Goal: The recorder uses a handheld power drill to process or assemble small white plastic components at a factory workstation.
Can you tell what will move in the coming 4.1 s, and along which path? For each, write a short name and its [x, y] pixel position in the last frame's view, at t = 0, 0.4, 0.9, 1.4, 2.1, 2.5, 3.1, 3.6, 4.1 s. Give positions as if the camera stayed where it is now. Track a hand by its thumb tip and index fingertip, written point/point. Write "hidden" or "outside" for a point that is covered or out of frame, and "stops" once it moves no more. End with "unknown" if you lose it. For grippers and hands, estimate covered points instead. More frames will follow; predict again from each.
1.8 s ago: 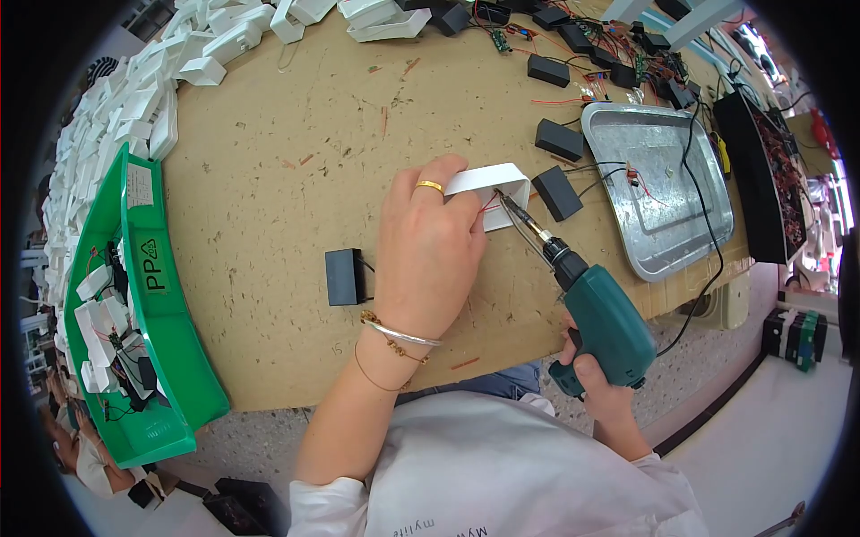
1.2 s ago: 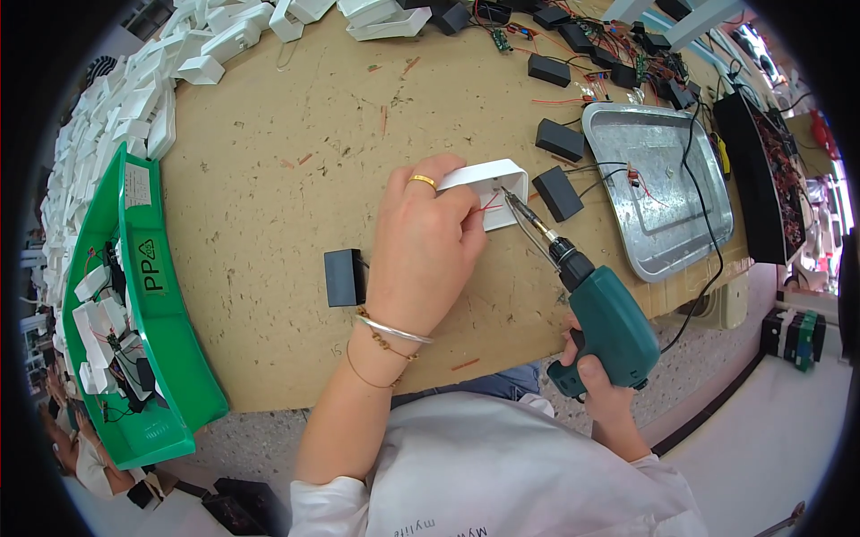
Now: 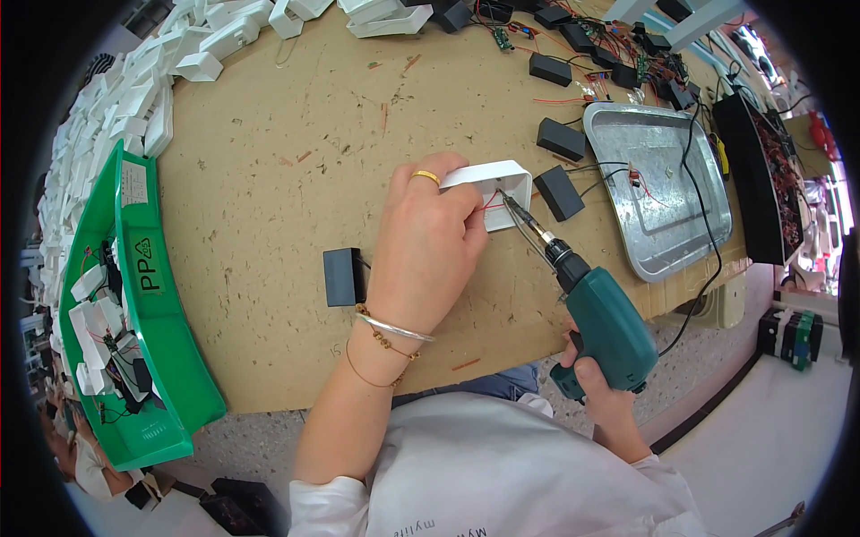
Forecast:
green soldering gun: [609, 324] [612, 324] [615, 324] [631, 328] [626, 321] [610, 308] stops
white plastic housing: [488, 192] [488, 192] [489, 192] [488, 192] [471, 182] stops
left hand: [471, 215]/[471, 209] [472, 216]/[472, 208] [472, 216]/[472, 208] [471, 213]/[470, 208] [457, 206]/[455, 202] [457, 203]/[454, 201] [465, 207]/[462, 202] stops
right hand: [576, 364]/[570, 318] [581, 364]/[572, 319] [584, 363]/[572, 320] [608, 371]/[584, 323] [603, 369]/[579, 316] [580, 355]/[572, 303] [581, 355]/[569, 304] [582, 350]/[573, 298] [582, 348]/[576, 294]

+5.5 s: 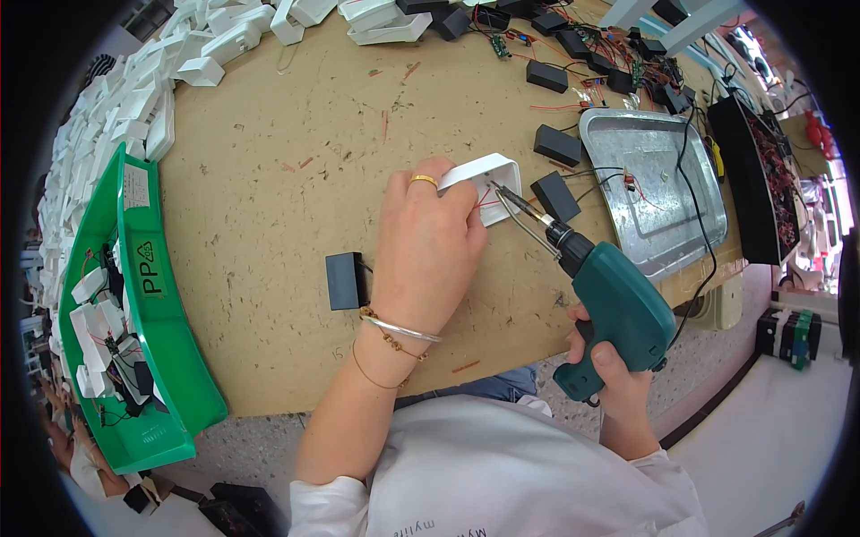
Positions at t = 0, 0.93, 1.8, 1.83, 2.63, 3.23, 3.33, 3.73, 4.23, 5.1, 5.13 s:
green soldering gun: [622, 302] [644, 320] [636, 319] [633, 319] [578, 353] stops
white plastic housing: [480, 188] [478, 193] [489, 192] [489, 192] [427, 238] [440, 240] stops
black battery with wired circuit board: [345, 281] [345, 281] [354, 277] [354, 278] [310, 287] stops
left hand: [466, 213]/[465, 203] [470, 218]/[462, 207] [474, 215]/[479, 200] [473, 214]/[478, 198] [405, 264]/[405, 250] [423, 267]/[420, 260] [424, 269]/[421, 261] stops
right hand: [596, 348]/[585, 298] [628, 364]/[604, 315] [617, 362]/[594, 311] [615, 361]/[592, 311] [545, 394]/[539, 350] [544, 397]/[534, 339] stops

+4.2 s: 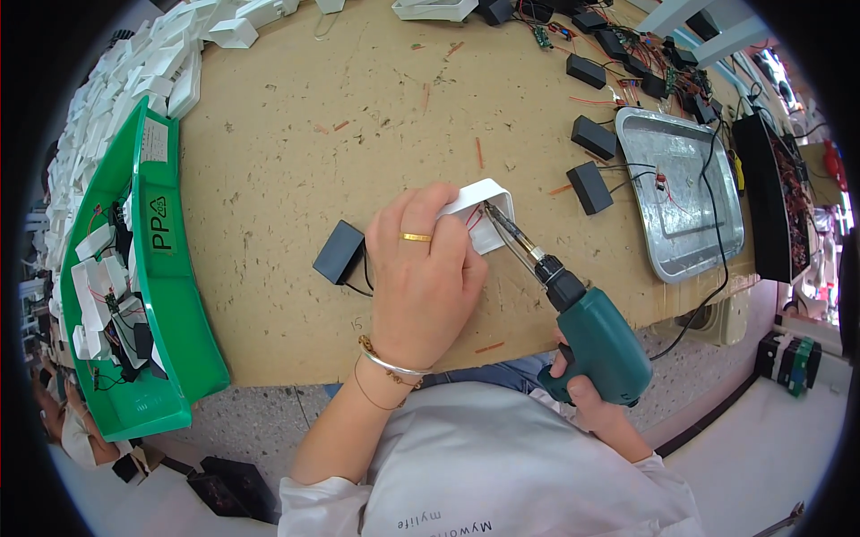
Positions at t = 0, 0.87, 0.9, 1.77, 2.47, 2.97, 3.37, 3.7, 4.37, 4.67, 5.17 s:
green soldering gun: [602, 342] [602, 340] [602, 340] [602, 339] [603, 338] [604, 337] [611, 339] [623, 347] [642, 287] [644, 284] [625, 271]
white plastic housing: [474, 216] [474, 216] [474, 215] [474, 215] [476, 216] [476, 215] [476, 215] [474, 214] [445, 227] [231, 166] [86, 256]
black battery with wired circuit board: [339, 252] [338, 252] [338, 252] [338, 252] [338, 251] [338, 251] [338, 251] [338, 251] [317, 259] [287, 270] hidden

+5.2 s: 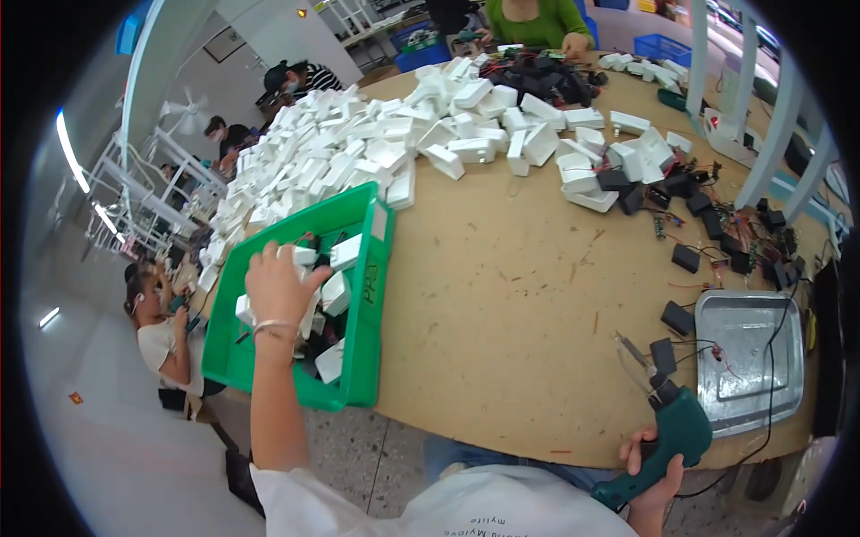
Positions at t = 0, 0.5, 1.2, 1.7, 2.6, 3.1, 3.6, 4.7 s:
white plastic housing: [298, 260] [298, 282] stops
white plastic housing: hidden hidden [509, 187] [514, 239] [554, 299] stops
white plastic housing: [443, 161] [443, 161] [473, 231] [472, 227] [471, 218] stops
black battery with wired circuit board: hidden hidden hidden hidden hidden [593, 204] [553, 264] [497, 320]
black battery with wired circuit board: [613, 179] [613, 179] [613, 179] [613, 179] [615, 176] [609, 170] [542, 207] [542, 207]
white plastic housing: [590, 199] [590, 199] [590, 199] [590, 199] [590, 199] [604, 201] [564, 205] [564, 205]
left hand: [325, 273]/[295, 255] [492, 132]/[449, 106] [503, 181]/[488, 173] [506, 226]/[485, 193] [608, 161]/[586, 157] [556, 110]/[561, 102] [454, 193]/[444, 181] [497, 277]/[503, 281]

